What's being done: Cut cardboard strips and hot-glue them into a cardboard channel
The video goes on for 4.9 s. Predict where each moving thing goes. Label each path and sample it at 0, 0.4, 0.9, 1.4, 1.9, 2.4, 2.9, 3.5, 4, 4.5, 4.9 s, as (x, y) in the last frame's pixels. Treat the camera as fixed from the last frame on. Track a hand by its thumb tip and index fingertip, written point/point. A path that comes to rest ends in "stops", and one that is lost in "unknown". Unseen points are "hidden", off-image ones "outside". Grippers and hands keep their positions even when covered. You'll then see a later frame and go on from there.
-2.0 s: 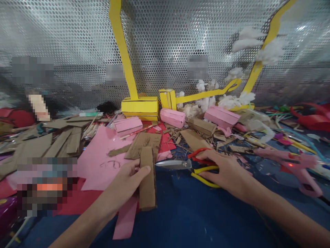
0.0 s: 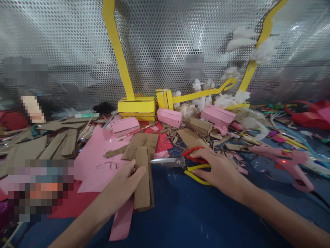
scissors with red and yellow handles: (185, 163) (186, 160) (182, 160) (185, 158) (182, 157) (181, 157) (181, 157) (191, 165) (190, 170) (190, 170) (192, 172)
right hand: (196, 168)/(191, 160) (196, 164)/(193, 158) (191, 165)/(188, 159) (194, 163)/(191, 157) (191, 163)/(189, 157) (189, 164)/(187, 158) (190, 164)/(187, 157) (201, 170)/(195, 161) (201, 173)/(195, 165) (199, 173)/(194, 165) (204, 176)/(197, 166)

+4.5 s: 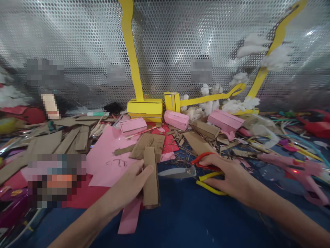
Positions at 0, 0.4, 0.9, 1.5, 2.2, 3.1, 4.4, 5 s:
scissors with red and yellow handles: (196, 172) (198, 175) (199, 177) (199, 177) (199, 181) (201, 186) (202, 179) (200, 181)
right hand: (205, 177)/(200, 168) (211, 180)/(203, 170) (211, 180)/(204, 170) (211, 182)/(204, 170) (212, 185)/(203, 173) (213, 189)/(205, 177) (216, 183)/(206, 171) (211, 185)/(203, 173)

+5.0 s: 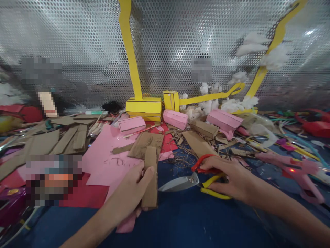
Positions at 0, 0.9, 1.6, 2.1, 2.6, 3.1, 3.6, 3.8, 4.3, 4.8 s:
scissors with red and yellow handles: (198, 180) (198, 177) (198, 175) (198, 172) (198, 174) (196, 175) (197, 173) (198, 171) (196, 172) (196, 172)
right hand: (209, 184)/(201, 172) (210, 180)/(202, 170) (211, 179)/(203, 169) (209, 178)/(203, 168) (209, 179)/(202, 169) (208, 180)/(200, 170) (208, 178)/(202, 168) (209, 176)/(203, 167) (208, 177)/(202, 169) (206, 178)/(200, 168)

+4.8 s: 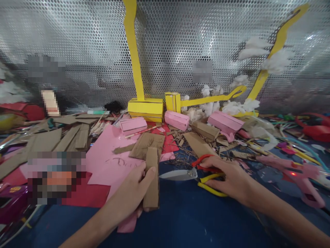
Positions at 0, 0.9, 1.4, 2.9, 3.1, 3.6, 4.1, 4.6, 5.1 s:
scissors with red and yellow handles: (196, 174) (196, 173) (196, 171) (200, 168) (200, 168) (197, 169) (200, 166) (200, 166) (198, 168)
right hand: (207, 179)/(201, 170) (205, 178)/(201, 170) (206, 177)/(202, 168) (210, 174)/(205, 165) (210, 174)/(204, 166) (206, 176)/(202, 167) (209, 171)/(205, 163) (210, 173)/(204, 164) (208, 174)/(204, 166)

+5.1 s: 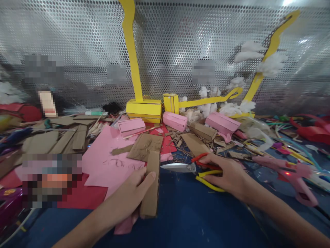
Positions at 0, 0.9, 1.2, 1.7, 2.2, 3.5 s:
scissors with red and yellow handles: (195, 168) (195, 169) (200, 161) (201, 164) (209, 166) (209, 166)
folded brown cardboard channel: (152, 183) (151, 184) (150, 178) (156, 171) (165, 173) (175, 196)
left hand: (159, 171)/(155, 182) (158, 171)/(155, 183) (157, 167)/(152, 178) (158, 165)/(159, 167) (163, 169)/(161, 168) (173, 198)/(175, 178)
right hand: (205, 174)/(201, 167) (204, 176)/(199, 167) (208, 166)/(203, 156) (201, 172)/(199, 161) (185, 187)/(178, 179) (193, 191)/(181, 175)

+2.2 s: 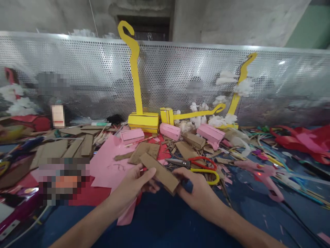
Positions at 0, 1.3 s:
folded brown cardboard channel: (160, 173) (167, 189)
left hand: (158, 168)/(157, 170) (165, 189)/(168, 177)

